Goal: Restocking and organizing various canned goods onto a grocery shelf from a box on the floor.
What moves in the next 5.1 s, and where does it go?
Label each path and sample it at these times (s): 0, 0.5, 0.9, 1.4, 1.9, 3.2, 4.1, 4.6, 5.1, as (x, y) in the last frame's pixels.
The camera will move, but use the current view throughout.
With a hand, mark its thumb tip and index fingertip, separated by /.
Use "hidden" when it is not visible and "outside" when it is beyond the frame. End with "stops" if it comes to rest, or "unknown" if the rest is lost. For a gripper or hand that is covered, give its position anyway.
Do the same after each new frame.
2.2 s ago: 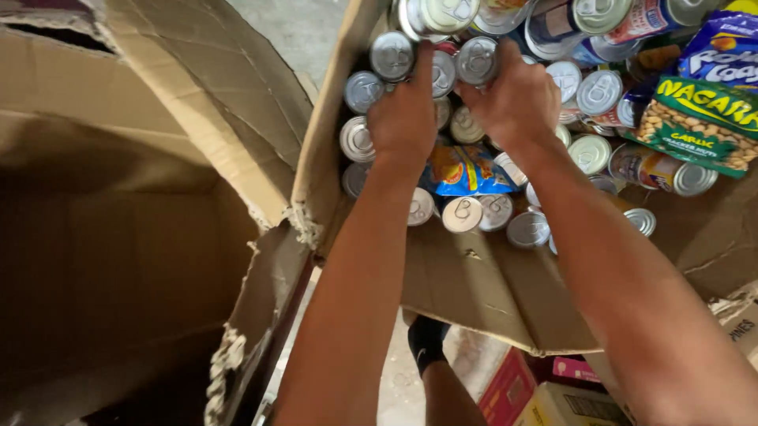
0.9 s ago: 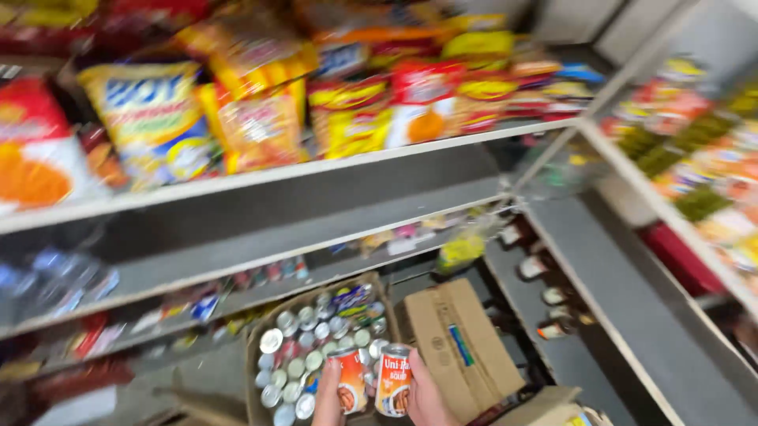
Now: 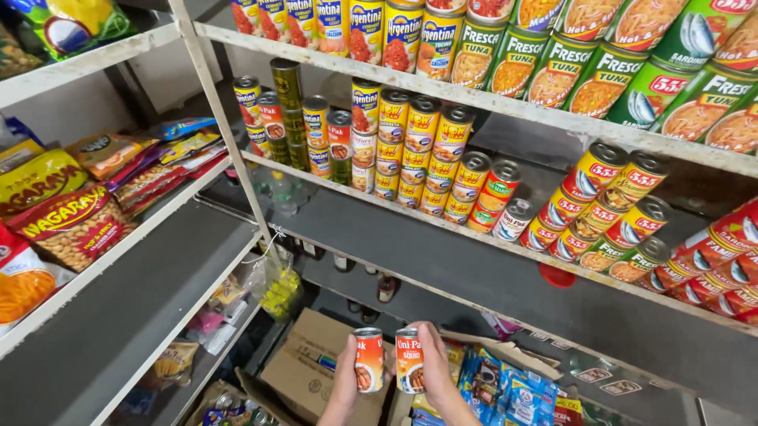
orange Uni-Pak squid can: (411, 361) (400, 317) (357, 293) (321, 158) (323, 98) (330, 98) stops
orange Uni-Pak squid can: (368, 360) (353, 305) (292, 261) (272, 228) (254, 235) (253, 242) (258, 239) (258, 192) (244, 146)
left hand: (348, 337)/(376, 346) (335, 281)/(366, 295) (293, 249)/(300, 243) (268, 219)/(283, 212) (248, 225)/(266, 220) (249, 233)/(266, 228) (254, 231)/(269, 224) (256, 185)/(264, 175) (244, 144)/(242, 130)
right hand: (423, 325)/(407, 329) (412, 284)/(399, 288) (347, 270)/(358, 266) (296, 168)/(314, 136) (305, 103)/(317, 88) (325, 82)/(328, 80) (322, 88)/(324, 75) (260, 193)/(260, 139) (244, 176)/(250, 120)

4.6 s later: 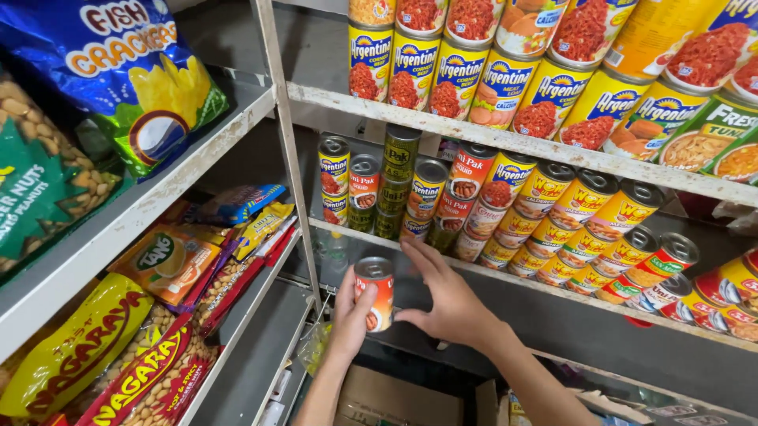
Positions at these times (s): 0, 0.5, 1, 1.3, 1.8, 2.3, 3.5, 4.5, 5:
orange Uni-Pak squid can: (374, 293) (383, 252) (378, 226) (367, 170) (363, 151) (367, 151) (354, 156) (354, 156) hidden
left hand: (374, 286)/(374, 267) (385, 253)/(364, 225) (394, 238)/(355, 196) (376, 189)/(352, 138) (371, 161)/(344, 120) (379, 150)/(348, 115) (372, 166)/(333, 127) outside outside
right hand: (404, 310)/(406, 245) (387, 293)/(399, 225) (389, 284)/(388, 229) (410, 288)/(426, 244) (434, 302)/(446, 267) (430, 310)/(439, 278) (427, 338)/(433, 307) outside outside

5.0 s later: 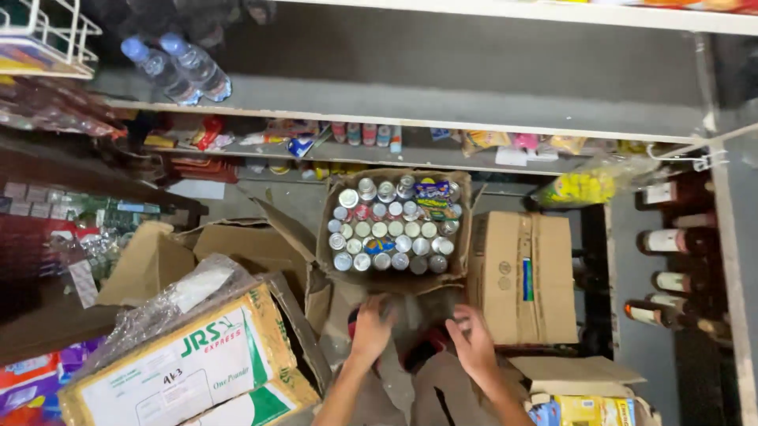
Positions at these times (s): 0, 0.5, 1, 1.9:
orange Uni-Pak squid can: (379, 211) (379, 211) (387, 218) (374, 261)
orange Uni-Pak squid can: (396, 209) (396, 209) (406, 215) (432, 284)
left hand: (394, 306)/(384, 294) (381, 254)/(373, 242) (386, 216)/(375, 205) (354, 225)/(384, 237)
right hand: (449, 320)/(457, 303) (388, 262)/(388, 252) (390, 216)/(399, 198) (442, 254)/(420, 249)

